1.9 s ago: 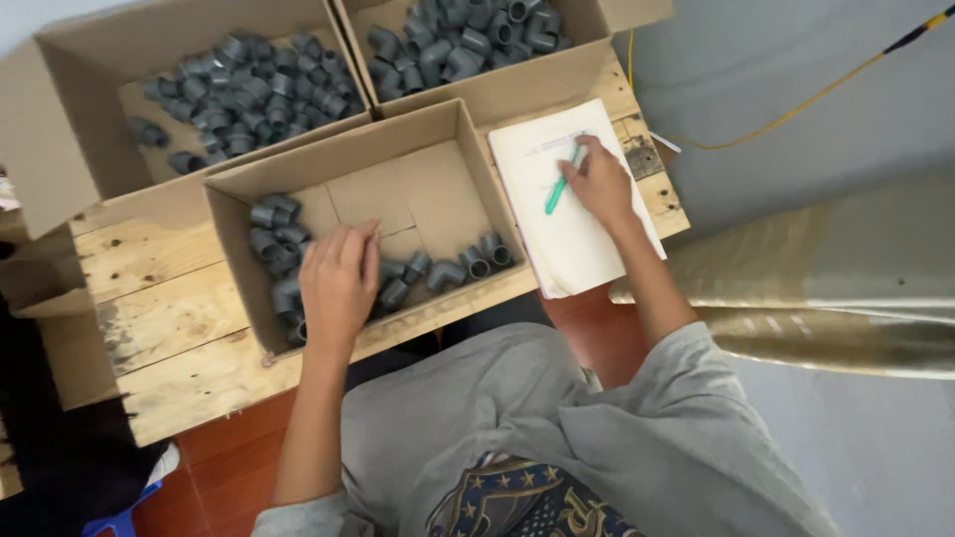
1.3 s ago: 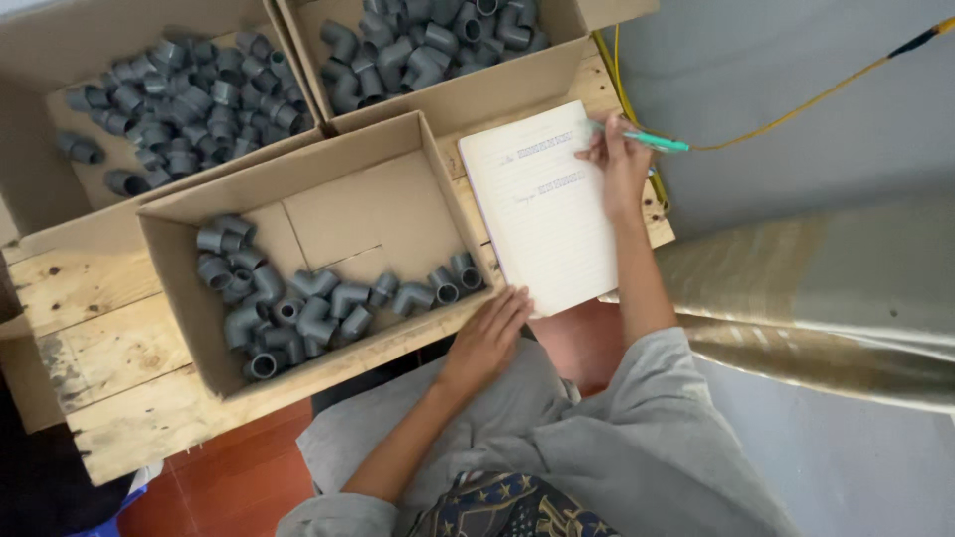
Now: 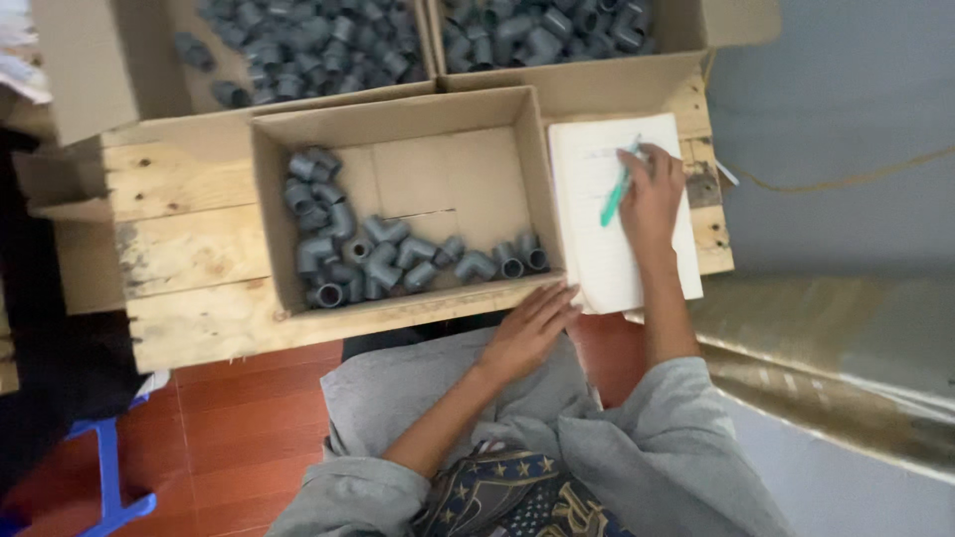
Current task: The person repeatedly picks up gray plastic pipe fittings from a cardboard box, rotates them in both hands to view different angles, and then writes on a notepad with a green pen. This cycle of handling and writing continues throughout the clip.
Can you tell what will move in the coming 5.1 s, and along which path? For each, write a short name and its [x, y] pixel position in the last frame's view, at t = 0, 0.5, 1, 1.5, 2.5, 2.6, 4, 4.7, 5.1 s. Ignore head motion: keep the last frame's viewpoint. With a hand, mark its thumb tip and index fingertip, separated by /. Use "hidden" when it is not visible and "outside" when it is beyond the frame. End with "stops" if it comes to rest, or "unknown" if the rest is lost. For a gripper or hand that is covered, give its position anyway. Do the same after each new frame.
gray straight pipe fitting: [327, 192] [327, 192] [340, 172] [379, 172] [395, 157] [395, 158] [401, 154] [409, 145] [420, 154]
left hand: [558, 325]/[578, 309] [510, 365]/[515, 357] [465, 385]/[471, 379] [367, 215]/[347, 157] [377, 168]/[380, 118] [374, 169]/[372, 119] [379, 153]/[393, 137] [412, 176]/[399, 133] [412, 182]/[408, 147]
right hand: [634, 176]/[619, 155] [428, 209]/[402, 185] [340, 207]/[332, 176] [392, 186]/[384, 161] [406, 177]/[385, 129] [408, 174]/[383, 128] [405, 152]/[403, 179] [403, 152]/[413, 118] [406, 164]/[417, 138]

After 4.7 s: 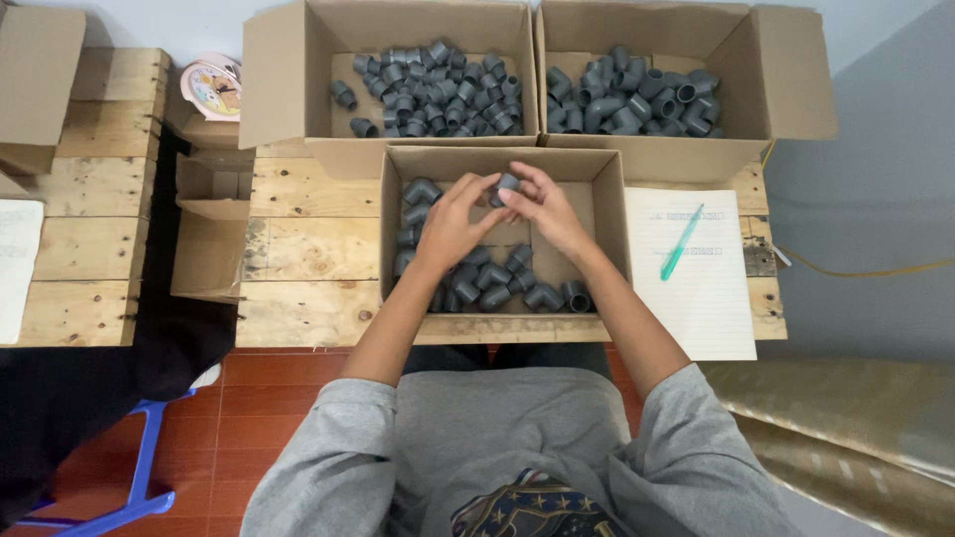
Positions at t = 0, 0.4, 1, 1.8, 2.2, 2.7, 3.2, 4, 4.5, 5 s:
gray straight pipe fitting: [504, 189] [509, 199] [495, 193] [488, 191] [492, 187] [498, 179] [492, 191] [417, 135] hidden hidden
left hand: [507, 213]/[502, 177] [503, 219]/[506, 190] [505, 215]/[495, 187] [492, 205]/[491, 177] [496, 203]/[488, 174] [494, 189]/[492, 171] [502, 205]/[501, 177] [410, 145]/[420, 138] [474, 176]/[481, 168] [644, 397]/[671, 395]
right hand: [501, 193]/[509, 169] [497, 205]/[508, 185] [510, 186]/[495, 176] [507, 186]/[501, 178] [518, 181]/[512, 162] [501, 201]/[502, 167] [501, 188]/[495, 206] [503, 185]/[502, 219] [509, 197]/[511, 211] [671, 243]/[692, 222]

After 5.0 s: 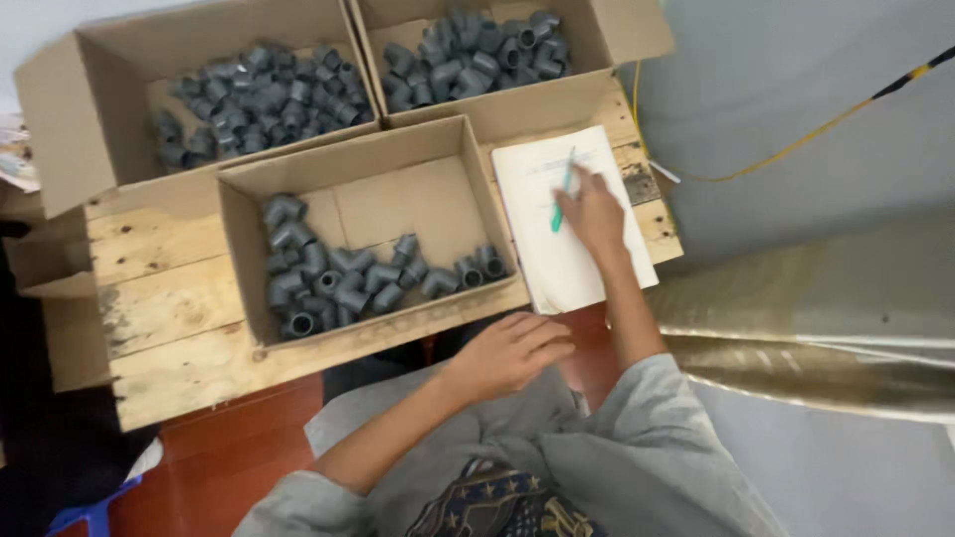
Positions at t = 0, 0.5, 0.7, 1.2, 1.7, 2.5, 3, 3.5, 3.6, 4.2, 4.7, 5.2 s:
green pen: [564, 191] [662, 151] [647, 156] [633, 161] [636, 163] [523, 199] stops
gray elbow pipe fitting: [351, 292] [351, 292] [351, 292] [351, 292] [351, 292] [351, 292] [334, 284] [356, 225] [351, 227] [338, 227] [346, 223] [342, 234]
left hand: [554, 355]/[576, 346] [544, 322]/[569, 299] [544, 321]/[568, 300] [546, 315]/[568, 294] [543, 314]/[565, 297] [518, 374]/[526, 356] [446, 417]/[452, 400] [351, 253]/[333, 211] [345, 244]/[334, 212] [332, 233]/[320, 214] [349, 242]/[329, 214] [353, 251]/[333, 222]
right hand: [558, 193]/[572, 167] [645, 140]/[640, 137] [624, 149]/[624, 147] [619, 152]/[614, 154] [620, 150]/[616, 155] [525, 189]/[523, 155] [337, 298]/[331, 279] [365, 232]/[364, 200] [367, 239]/[356, 208] [357, 247]/[336, 210] [368, 214]/[368, 237] [360, 223]/[359, 236]

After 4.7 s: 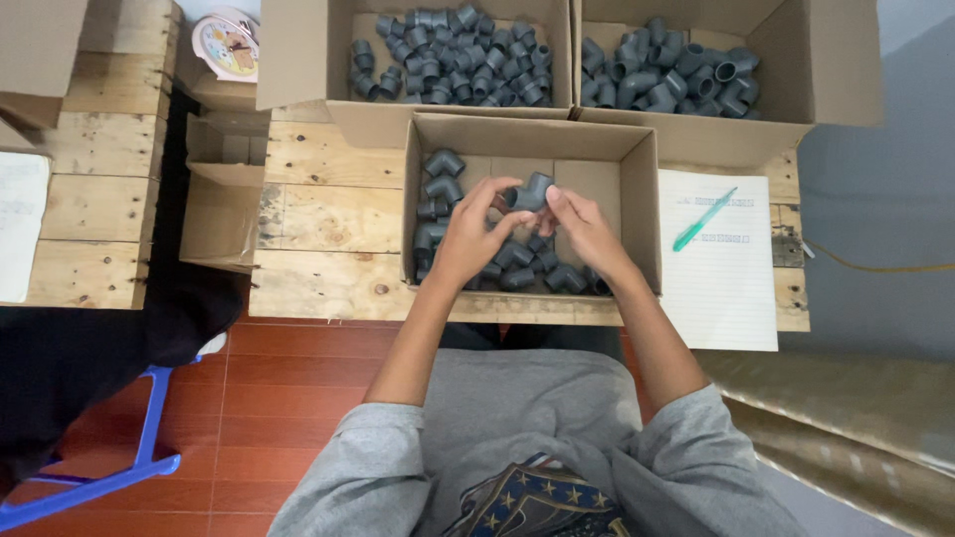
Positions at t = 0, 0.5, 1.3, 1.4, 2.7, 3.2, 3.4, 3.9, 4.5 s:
left hand: [528, 212]/[522, 180] [535, 222]/[532, 190] [531, 222]/[518, 166] [528, 222]/[527, 181] [537, 221]/[535, 187] [535, 229]/[534, 194] [532, 228]/[534, 202] [526, 225]/[534, 199] [515, 216]/[522, 185]
right hand: [550, 191]/[533, 212] [540, 198]/[523, 209] [537, 216]/[531, 189] [539, 217]/[536, 186] [544, 195]/[541, 185] [542, 209]/[533, 189] [543, 220]/[535, 186] [534, 225]/[533, 197] [525, 225]/[530, 193]

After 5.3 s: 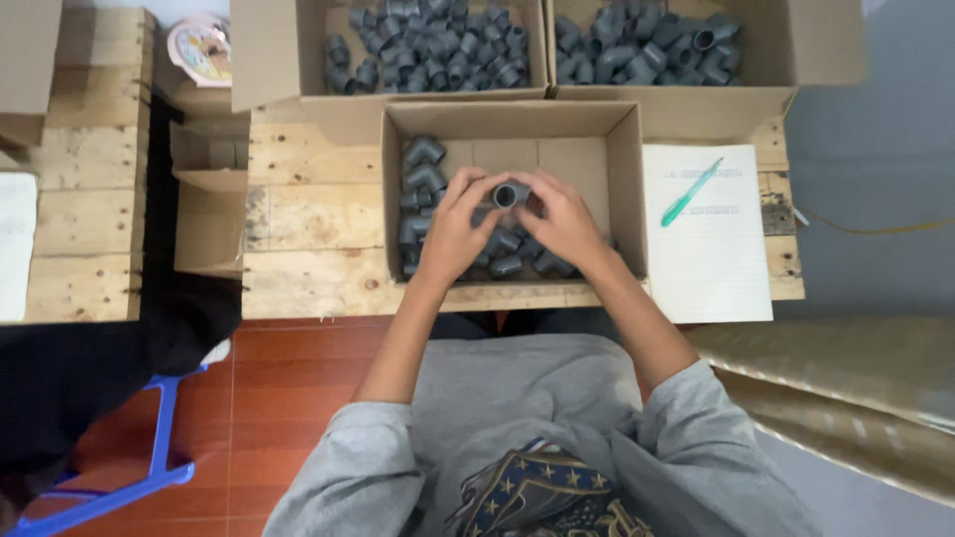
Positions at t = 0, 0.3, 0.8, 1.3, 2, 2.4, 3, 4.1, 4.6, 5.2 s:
green pen: [692, 192] [692, 192] [692, 192] [687, 200] [824, 179] [803, 205] [787, 213] [702, 206] stops
gray elbow pipe fitting: [509, 194] [511, 173] hidden hidden hidden hidden hidden hidden hidden hidden
left hand: [503, 211]/[509, 178] [498, 188]/[498, 158] [499, 199]/[500, 208] [596, 282]/[598, 267] [642, 330]/[663, 315] [646, 325]/[665, 310] [646, 320]/[664, 309] [584, 371]/[602, 351] [499, 347]/[504, 327] [481, 226]/[485, 193]
right hand: [513, 207]/[509, 174] [514, 194]/[516, 174] [624, 68]/[625, 60] [670, 201]/[685, 188] [790, 163]/[780, 164] [762, 188]/[763, 191] [761, 196]/[757, 208] [586, 201]/[566, 175] [480, 221]/[482, 192] [497, 223]/[497, 191]

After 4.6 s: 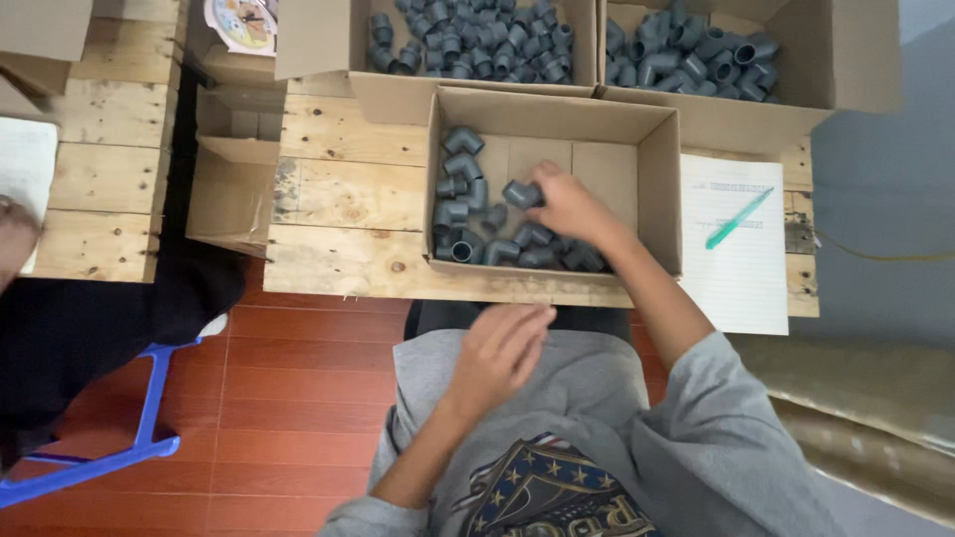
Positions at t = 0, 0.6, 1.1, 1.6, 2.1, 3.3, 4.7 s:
gray elbow pipe fitting: [522, 194] [539, 202] [541, 193] [541, 197] [539, 203] [544, 213] [542, 206]
left hand: [546, 334]/[556, 314] [533, 213]/[544, 179] [539, 216]/[532, 160] [545, 214]/[534, 163] [544, 221]/[552, 181] [536, 221]/[548, 197] [548, 226]/[544, 195]
right hand: [520, 211]/[524, 181] [544, 213]/[547, 180] [552, 210]/[549, 183] [565, 199]/[546, 186] [554, 214]/[554, 186] [545, 229]/[554, 201] [568, 195]/[546, 190]

